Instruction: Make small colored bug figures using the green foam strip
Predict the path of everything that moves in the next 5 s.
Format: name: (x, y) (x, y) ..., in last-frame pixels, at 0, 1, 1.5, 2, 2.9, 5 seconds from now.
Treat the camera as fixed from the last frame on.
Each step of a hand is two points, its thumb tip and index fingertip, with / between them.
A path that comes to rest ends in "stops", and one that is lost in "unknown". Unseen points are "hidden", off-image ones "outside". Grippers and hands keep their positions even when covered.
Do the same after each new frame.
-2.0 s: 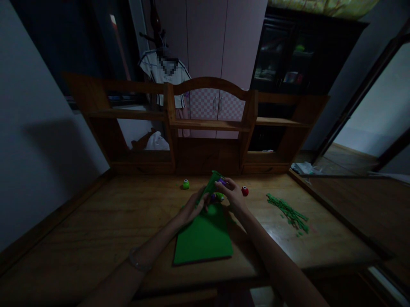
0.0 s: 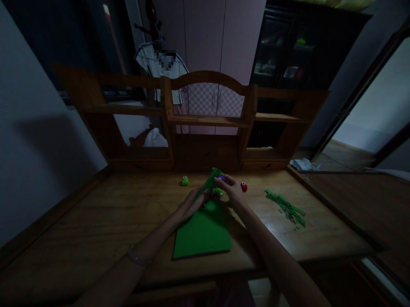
green sheet with punched edge: (208, 182) (208, 184) (205, 179) (201, 177) (195, 173) (193, 171)
purple craft punch: (221, 178) (222, 179) (220, 178) (224, 177) (232, 175) (222, 176)
left hand: (210, 189)/(212, 194) (213, 192)/(211, 203) (209, 188)/(210, 189) unknown
right hand: (218, 181)/(217, 177) (221, 180)/(219, 179) (218, 181)/(217, 179) (230, 171)/(220, 177) (237, 170)/(229, 173) (221, 180)/(221, 172)

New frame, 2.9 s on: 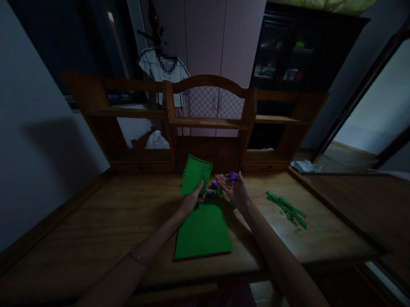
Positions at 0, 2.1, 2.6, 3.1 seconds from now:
purple craft punch: (233, 177) (223, 177) (220, 181) (224, 180)
right hand: (238, 172)/(230, 175) (222, 182)/(221, 174) (224, 180)/(218, 178) (228, 176)/(221, 177)

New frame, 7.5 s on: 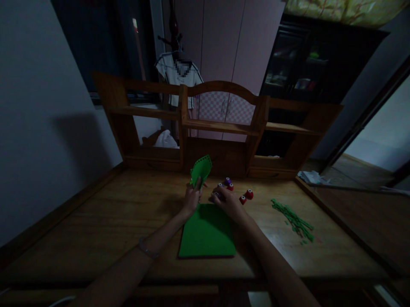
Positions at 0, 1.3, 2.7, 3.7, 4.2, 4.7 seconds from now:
green sheet with punched edge: (201, 171) (202, 171) (204, 173) (209, 175) stops
purple craft punch: (216, 197) (214, 203) (221, 187) (221, 187) (224, 184) (220, 185)
left hand: (201, 181)/(206, 185) (200, 179)/(203, 186) (212, 184)/(215, 189) (215, 188)/(215, 206) unknown
right hand: (214, 198)/(213, 196) (209, 208)/(209, 197) (227, 185)/(226, 177) (226, 184)/(226, 178) (224, 186)/(225, 179) (219, 191)/(222, 185)

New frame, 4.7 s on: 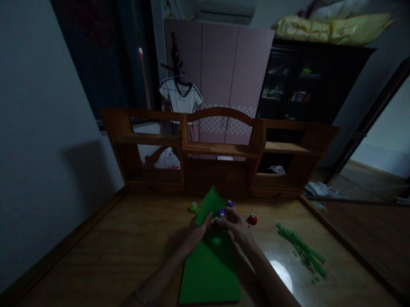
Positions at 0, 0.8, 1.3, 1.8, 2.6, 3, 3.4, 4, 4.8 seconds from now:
right hand: (220, 222)/(223, 213) (222, 223)/(222, 215) (221, 223)/(220, 216) (220, 223)/(220, 216) (221, 223)/(221, 218) (221, 224)/(221, 218) (221, 222)/(221, 218) (222, 224)/(222, 218) (217, 226)/(217, 220)

